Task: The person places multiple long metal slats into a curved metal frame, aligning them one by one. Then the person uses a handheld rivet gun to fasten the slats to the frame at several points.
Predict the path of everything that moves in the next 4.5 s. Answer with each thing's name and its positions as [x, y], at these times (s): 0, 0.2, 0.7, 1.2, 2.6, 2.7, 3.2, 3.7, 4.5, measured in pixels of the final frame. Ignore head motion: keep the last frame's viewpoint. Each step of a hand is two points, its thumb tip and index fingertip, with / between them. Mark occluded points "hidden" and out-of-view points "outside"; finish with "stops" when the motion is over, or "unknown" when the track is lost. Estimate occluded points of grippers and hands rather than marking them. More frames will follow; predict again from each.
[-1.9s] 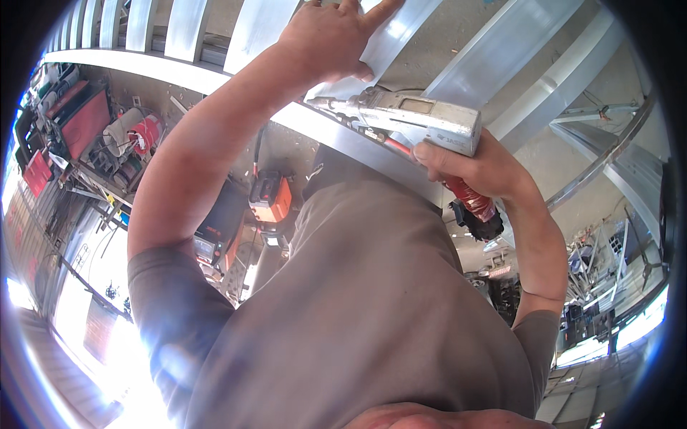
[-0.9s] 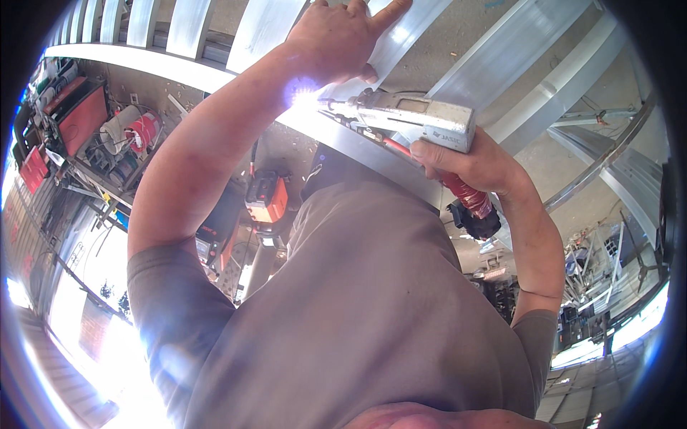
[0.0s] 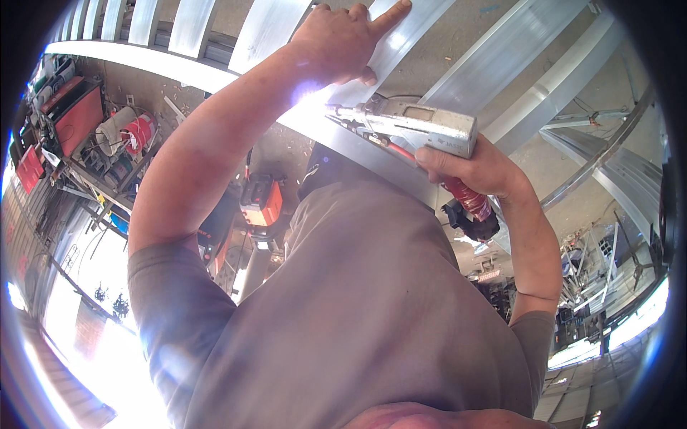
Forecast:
silver handheld welding gun with red grip: [421, 127] [424, 128] [429, 133] [436, 139] [447, 153] [448, 153] [453, 151] [423, 125] [417, 124]
left hand: [365, 62]/[388, 6] [377, 57]/outside [377, 67]/[399, 4] [389, 48]/[398, 11] [386, 70]/[408, 11] [387, 69]/[410, 9] [370, 78]/[404, 2] stops
right hand: [417, 155]/[411, 143] [420, 157]/[415, 142] [426, 163]/[418, 148] [434, 168]/[423, 148] [447, 183]/[440, 164] [448, 183]/[440, 164] [456, 179]/[445, 150] [419, 156]/[416, 150] [409, 154]/[407, 146]

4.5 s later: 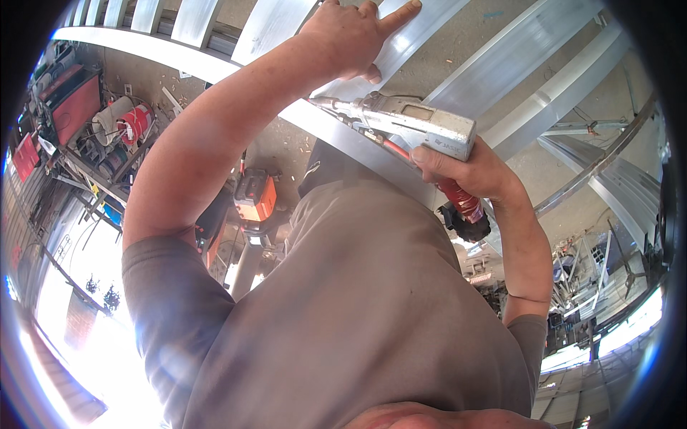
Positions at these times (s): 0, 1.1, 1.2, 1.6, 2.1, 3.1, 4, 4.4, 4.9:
silver handheld welding gun with red grip: [421, 124] [447, 140] [460, 151] [464, 201] [458, 192] [325, 46] [320, 46] [321, 47] [327, 49]
left hand: [379, 77]/[417, 1] [378, 69]/[420, 0] [372, 57]/[405, 2] [274, 18]/outside [268, 51]/[261, 17] [315, 25]/outside [318, 29]/outside unknown
right hand: [412, 154]/[409, 145] [447, 174]/[443, 161] [459, 186]/[454, 173] [457, 237]/[461, 191] [442, 224]/[447, 172] [309, 69]/[315, 71] [308, 71]/[307, 71] [308, 73]/[308, 71] [315, 75]/[313, 72]

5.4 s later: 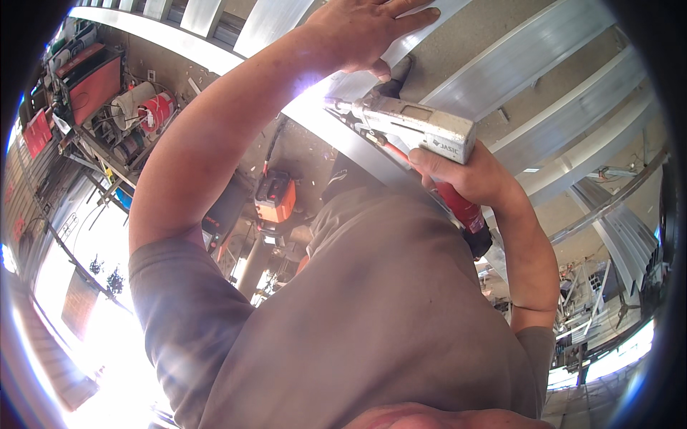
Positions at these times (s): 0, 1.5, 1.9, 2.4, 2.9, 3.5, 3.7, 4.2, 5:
silver handheld welding gun with red grip: [421, 127] [439, 148] [443, 153] [448, 160] [444, 158] [457, 177] [493, 222] [403, 214] [375, 151]
left hand: [387, 69]/[434, 9] [400, 52]/[435, 12] [401, 31]/outside [410, 30]/outside [161, 84]/[164, 80] [291, 191]/[291, 181] [274, 168]/[270, 156] [276, 36]/outside [269, 52]/outside
right hand: [412, 155]/[402, 142] [432, 181]/[421, 151] [437, 185]/[427, 156] [446, 192]/[433, 159] [436, 189]/[431, 161] [450, 201]/[445, 181] [480, 250]/[478, 218] [379, 235]/[387, 209] [334, 170]/[356, 148]

